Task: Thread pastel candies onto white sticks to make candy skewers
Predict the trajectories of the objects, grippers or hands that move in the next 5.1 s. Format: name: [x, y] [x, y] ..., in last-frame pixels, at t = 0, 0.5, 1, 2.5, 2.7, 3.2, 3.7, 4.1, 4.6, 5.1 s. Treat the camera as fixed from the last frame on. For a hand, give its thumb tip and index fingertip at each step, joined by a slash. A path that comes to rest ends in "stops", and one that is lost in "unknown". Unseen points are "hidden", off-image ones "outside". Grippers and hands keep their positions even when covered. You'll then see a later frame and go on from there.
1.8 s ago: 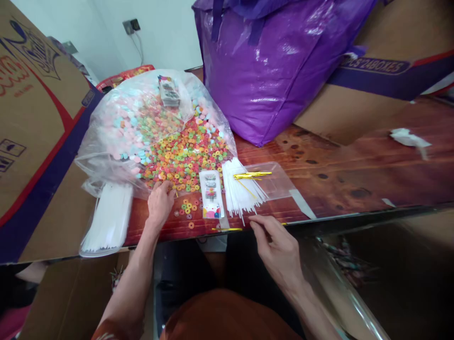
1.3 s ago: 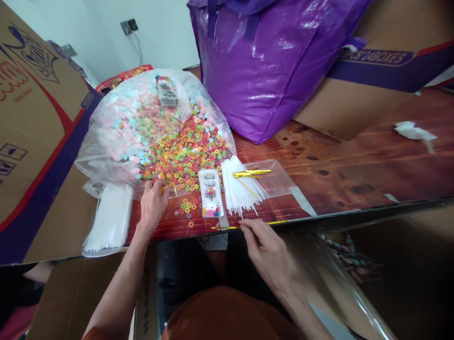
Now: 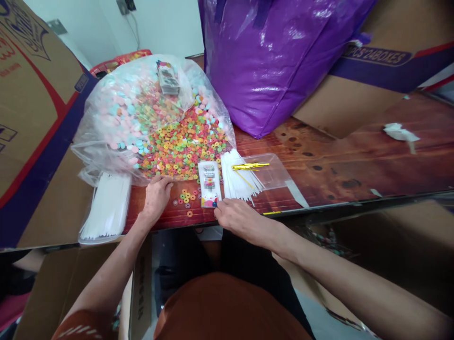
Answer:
stack of printed candy wrappers: [210, 184] [210, 184] [210, 184] [210, 184] [210, 184] [210, 184] [210, 184] [212, 180] [204, 174] [196, 175]
single gold twist tie: [233, 191] [236, 181] [246, 183] stops
single gold twist tie: hidden hidden hidden hidden hidden [166, 181] [248, 174] [243, 175] stops
left hand: [171, 183]/[174, 184] [163, 182]/[167, 180] [164, 189]/[165, 183] [161, 185]/[161, 190] [161, 184]/[161, 188] [160, 188]/[161, 188] [231, 179]/[231, 183] [203, 170]/[205, 176] [203, 180]/[199, 173] [202, 181]/[196, 179]
right hand: [225, 215]/[222, 220] [246, 184]/[243, 185] [288, 184]/[277, 185] [227, 225]/[222, 231] [225, 226]/[220, 233] [229, 229]/[223, 237] [244, 220]/[237, 225] [214, 199]/[216, 194] [204, 192]/[217, 170] [199, 195]/[204, 180]

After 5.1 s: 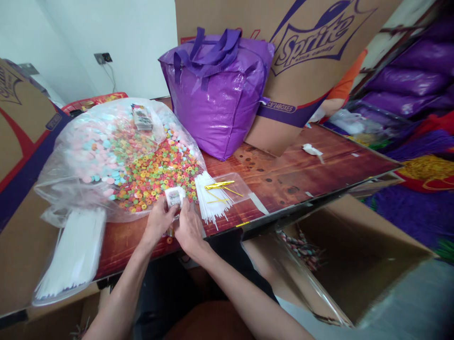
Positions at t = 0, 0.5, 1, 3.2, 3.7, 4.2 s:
stack of printed candy wrappers: [175, 199] [161, 202] [215, 194] hidden [216, 197] [216, 197]
left hand: [180, 204]/[175, 203] [164, 203]/[161, 194] [185, 214]/[183, 209] unknown
right hand: [179, 218]/[182, 203] [168, 217]/[169, 206] [230, 188]/[231, 193] unknown

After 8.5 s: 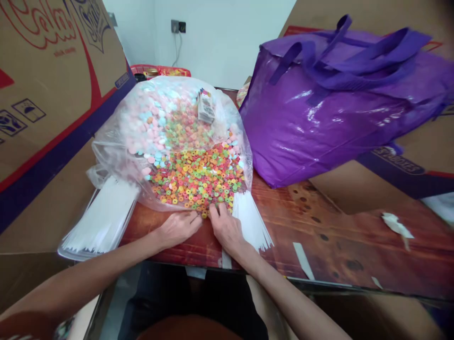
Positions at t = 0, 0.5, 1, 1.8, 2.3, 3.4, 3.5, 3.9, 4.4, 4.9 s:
white skewer stick: hidden hidden hidden hidden hidden hidden hidden [215, 193] [208, 194] [193, 215]
pink pastel candy: hidden hidden hidden hidden hidden [167, 174] [186, 190] [202, 212] [195, 210] [180, 198]
left hand: [196, 222]/[196, 223] [200, 184]/[198, 182] [171, 211]/[177, 207] [185, 206]/[186, 209] [170, 193]/[175, 199] [170, 173]/[170, 174] [186, 187]/[185, 187] [201, 210]/[201, 205] [196, 211]/[197, 204] [183, 201]/[181, 194]
right hand: [211, 214]/[209, 207] [213, 186]/[208, 186] [187, 214]/[187, 215] [197, 207]/[195, 206] [233, 207]/[232, 202] [255, 218]/[252, 223] [241, 214]/[236, 216] [204, 208]/[205, 211] [200, 210]/[198, 210] [205, 229]/[194, 217]

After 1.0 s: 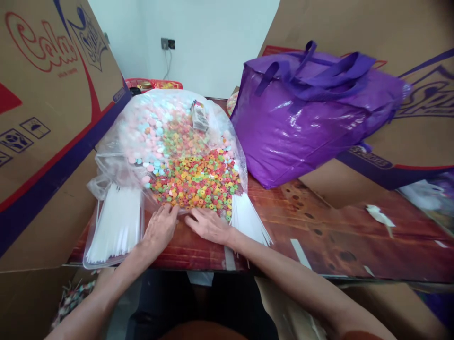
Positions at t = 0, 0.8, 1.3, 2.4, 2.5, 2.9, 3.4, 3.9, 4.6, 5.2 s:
white skewer stick: hidden hidden hidden hidden hidden [215, 196] [209, 198] [196, 219] [195, 226] [213, 222]
pink pastel candy: hidden hidden hidden [168, 181] [188, 195] [204, 215] [198, 214] [183, 204] [190, 215] [213, 222]
left hand: [173, 217]/[179, 212] [187, 211]/[187, 214] [172, 199]/[176, 205] [171, 180]/[171, 181] [187, 192]/[186, 192] [204, 213]/[203, 209] [199, 214]/[199, 208] [186, 205]/[183, 199] [189, 217]/[193, 211] [194, 211]/[200, 208]
right hand: [189, 219]/[189, 220] [199, 211]/[197, 210] [233, 209]/[232, 204] [255, 218]/[252, 223] [242, 215]/[237, 217] [206, 211]/[207, 214] [203, 213]/[200, 214] [209, 232]/[197, 221] [201, 231]/[192, 235] [218, 228]/[213, 235]

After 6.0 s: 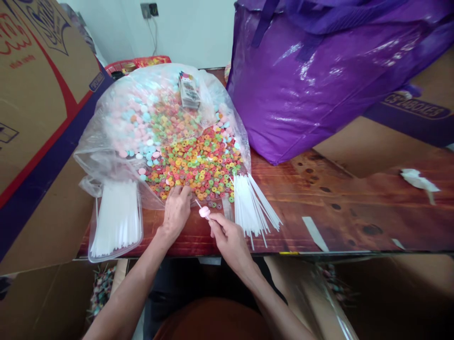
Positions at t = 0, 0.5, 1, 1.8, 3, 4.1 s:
white skewer stick: [204, 212] [201, 212] [196, 211] [194, 212] [213, 212] [204, 214]
pink pastel candy: [204, 212] [201, 212] [200, 215] [196, 213] [214, 214] [205, 216]
blue pastel candy: hidden hidden hidden [143, 167] [195, 199] [192, 200]
orange ring candy: hidden [189, 199] [196, 212] [190, 209] [210, 208] [200, 210]
left hand: [189, 196]/[192, 197] [191, 202]/[190, 196] [201, 212]/[198, 214] [147, 173]/[150, 170] [194, 204]/[198, 201] [193, 203]/[192, 196]
right hand: [211, 220]/[203, 219] [209, 218]/[203, 223] [203, 218]/[201, 228] [200, 215]/[202, 230] [217, 217]/[217, 229] [211, 220]/[206, 226]

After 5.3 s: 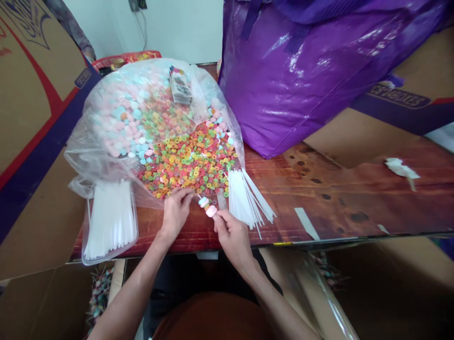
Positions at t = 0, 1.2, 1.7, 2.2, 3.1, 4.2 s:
white skewer stick: [209, 210] [197, 210] [194, 212] [198, 205] stops
pink pastel candy: [211, 211] [198, 212] [197, 213] [200, 208] stops
blue pastel candy: [204, 202] [190, 205] [189, 206] [193, 200] stops
orange ring candy: [207, 207] [194, 208] [193, 210] [196, 204] stops
left hand: [192, 193]/[196, 193] [183, 197]/[182, 194] [184, 199]/[185, 198] [148, 161]/[149, 159] [176, 190]/[175, 190] [172, 195]/[174, 192]
right hand: [216, 215]/[213, 224] [204, 216]/[200, 223] [202, 218]/[198, 225] [204, 212]/[201, 220] stops

